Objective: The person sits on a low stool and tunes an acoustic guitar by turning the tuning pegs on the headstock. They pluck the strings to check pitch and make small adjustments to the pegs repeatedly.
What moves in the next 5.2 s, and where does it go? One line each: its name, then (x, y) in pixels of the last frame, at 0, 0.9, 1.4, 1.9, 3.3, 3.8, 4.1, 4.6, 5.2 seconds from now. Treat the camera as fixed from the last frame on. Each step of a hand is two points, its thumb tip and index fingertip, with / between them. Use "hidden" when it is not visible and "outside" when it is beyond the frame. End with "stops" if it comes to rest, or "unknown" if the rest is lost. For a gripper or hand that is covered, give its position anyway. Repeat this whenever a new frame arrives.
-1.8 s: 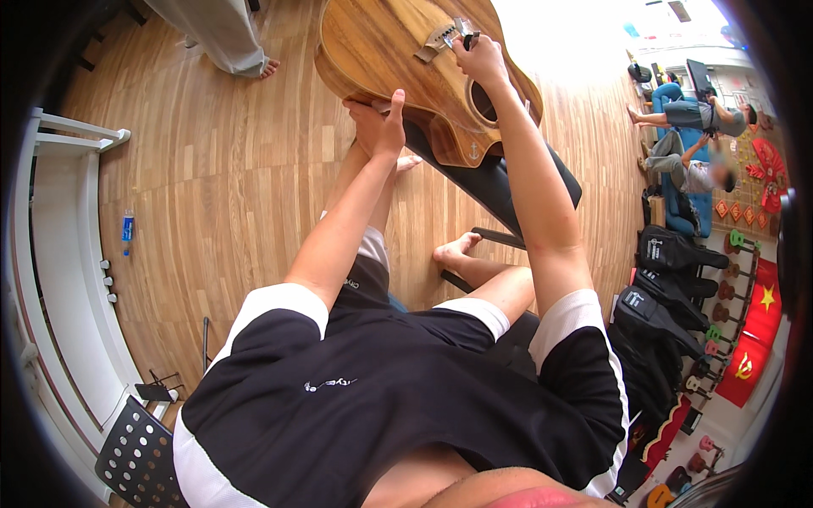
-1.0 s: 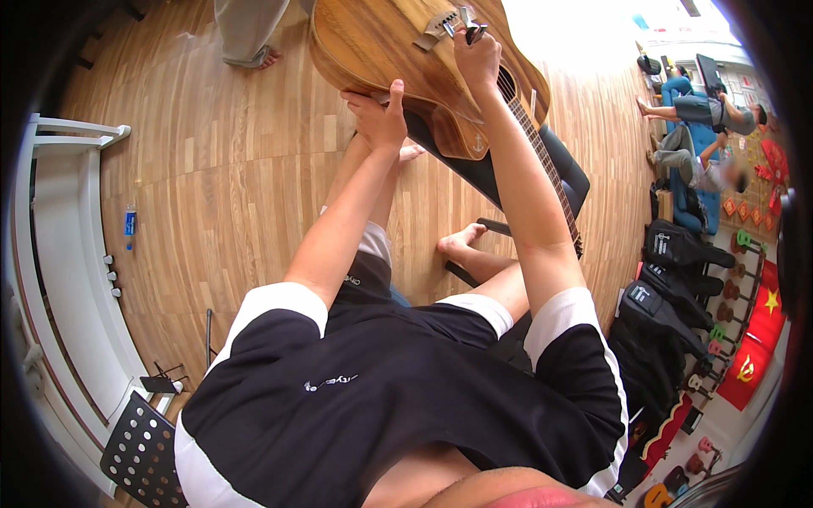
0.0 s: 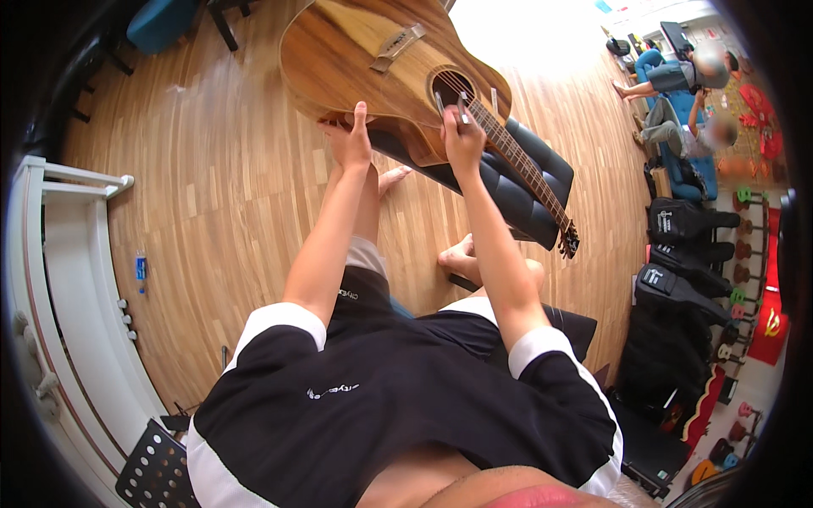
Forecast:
silver metal capo: (461, 114) (517, 250) (517, 252) (514, 251) (512, 249) (532, 336) (520, 350) stops
left hand: (366, 104)/(323, 117) (395, 42)/(385, 29) (391, 37)/(384, 35) (395, 31)/(397, 32) (428, 61)/(428, 59) (445, 90)/(445, 81) (449, 98)/(454, 93) (493, 120)/(498, 112) (519, 166)/(522, 160)
right hand: (454, 113)/(451, 116) (515, 248)/(515, 247) (515, 249)/(514, 249) (514, 248)/(511, 249) (512, 250)/(512, 251) (528, 336)/(535, 334) (515, 349)/(529, 345) (544, 180)/(549, 177) (533, 179)/(541, 176)

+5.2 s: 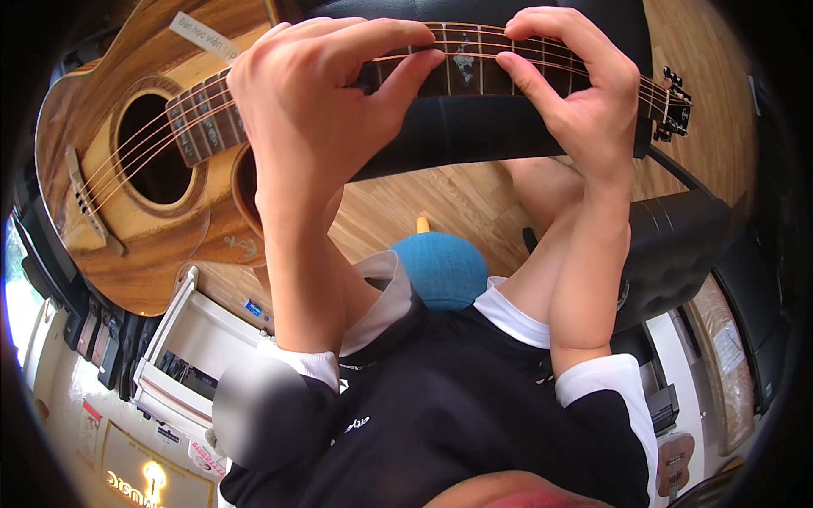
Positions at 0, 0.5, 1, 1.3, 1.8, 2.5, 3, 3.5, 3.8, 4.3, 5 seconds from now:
left hand: (426, 59)/(418, 39) (414, 59)/(416, 41) (414, 59)/(416, 41) (426, 53)/(426, 34) (491, 164)/(539, 111) (569, 127)/(599, 104) (484, 78)/(489, 60) (501, 92)/(467, 90) (291, 126)/(274, 128) (151, 276)/(148, 259) (515, 179)/(515, 133)
right hand: (509, 53)/(525, 34) (503, 52)/(522, 30) (503, 52)/(522, 30) (513, 57)/(529, 31) (574, 65)/(579, 47) (615, 152)/(616, 131) (623, 298)/(626, 298) (631, 305)/(637, 304) (579, 273)/(589, 268) (568, 262)/(572, 262) (576, 279)/(581, 276)

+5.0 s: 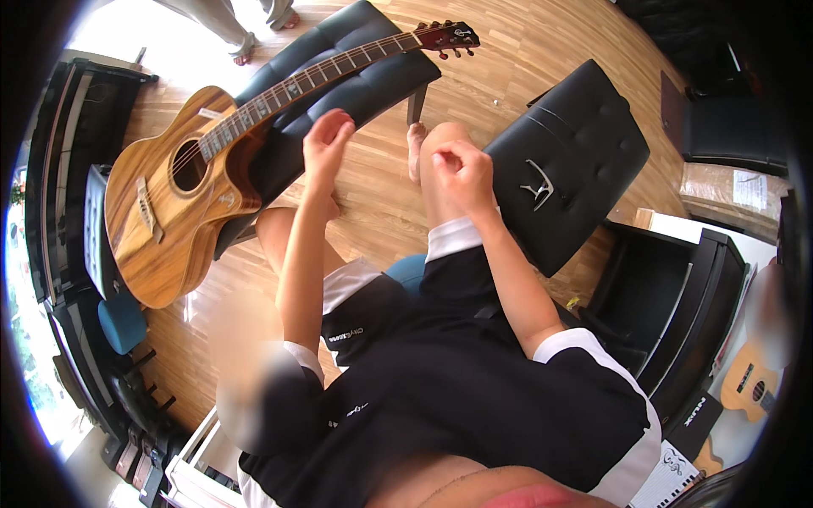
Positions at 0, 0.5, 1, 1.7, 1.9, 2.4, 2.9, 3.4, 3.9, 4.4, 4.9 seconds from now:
bronze guitar string: hidden hidden hidden (444, 82) hidden hidden hidden (496, 150) (559, 185) (568, 189) (549, 190)
left hand: (352, 123)/(344, 108) (316, 74)/(319, 69) (319, 70)/(321, 61) (323, 73)/(324, 65) (320, 75)/(321, 67) (312, 83)/(317, 75) (321, 74)/(323, 66) (445, 150)/(444, 113) (520, 170)/(521, 155) (528, 150)/(527, 143) (536, 127)/(534, 125)
right hand: (439, 153)/(442, 151) (479, 44)/(482, 42) (486, 36)/(487, 37) (494, 56)/(496, 56) (491, 59)/(492, 57) (485, 38)/(485, 37) (498, 31)/(496, 35) (551, 163)/(546, 166) (636, 250)/(632, 245) (617, 266)/(614, 266) (592, 256)/(590, 255)

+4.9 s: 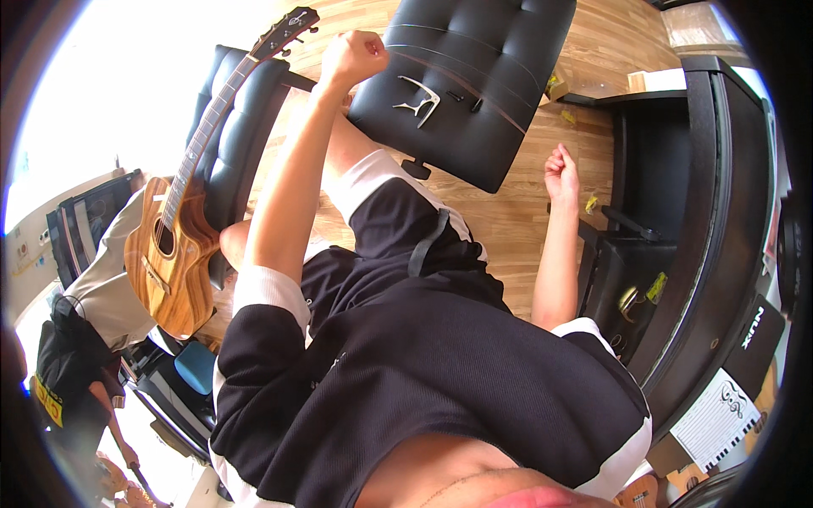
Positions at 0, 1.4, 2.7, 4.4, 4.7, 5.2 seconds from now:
bronze guitar string: (480, 95) (505, 18) (470, 19) stops
left hand: (380, 52)/(381, 50) (414, 14)/outside (242, 217)/(244, 208) (302, 177)/(305, 172) (321, 169)/(323, 164) (319, 181)/(322, 179)
right hand: (562, 147)/(559, 146) (587, 92)/(584, 90) (623, 79)/(614, 81) (475, 98)/(472, 85) (469, 93)/(470, 87) (458, 93)/(456, 86)

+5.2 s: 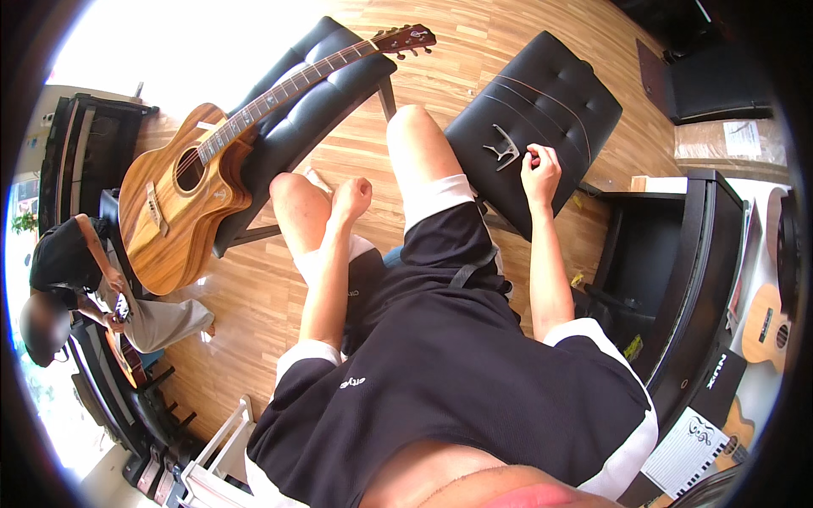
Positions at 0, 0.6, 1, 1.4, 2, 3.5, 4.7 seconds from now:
wooden acoustic guitar: (191, 169) (191, 169) (193, 169) (197, 160) (200, 156) (201, 156) (206, 141)
left hand: (373, 186)/(374, 185) (365, 108)/(370, 106) (394, 24)/(392, 27) (417, 23)/(406, 35) (415, 24)/(413, 32) (413, 22)/(411, 29) (414, 11)/(422, 9)
right hand: (530, 155)/(531, 149) (442, 47)/(439, 55) (433, 40)/(427, 44) (433, 37)/(430, 39) (436, 34)/(433, 37) (437, 28)/(436, 34) (450, 27)/(443, 33)

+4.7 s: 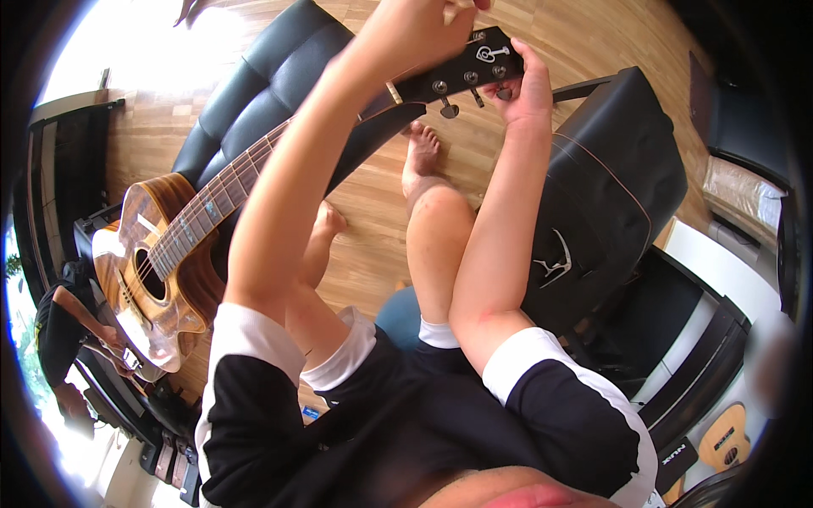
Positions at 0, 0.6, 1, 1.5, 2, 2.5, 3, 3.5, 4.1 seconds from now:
left hand: (468, 19)/(482, 13) (314, 123)/(332, 107) (314, 116)/(330, 101) (307, 111)/(318, 99) (307, 116)/(318, 106) stops
right hand: (513, 40)/(499, 45) (519, 51)/(489, 43) (533, 54)/(492, 29) (511, 40)/(480, 24) (513, 53)/(486, 35) (504, 51)/(482, 30) stops

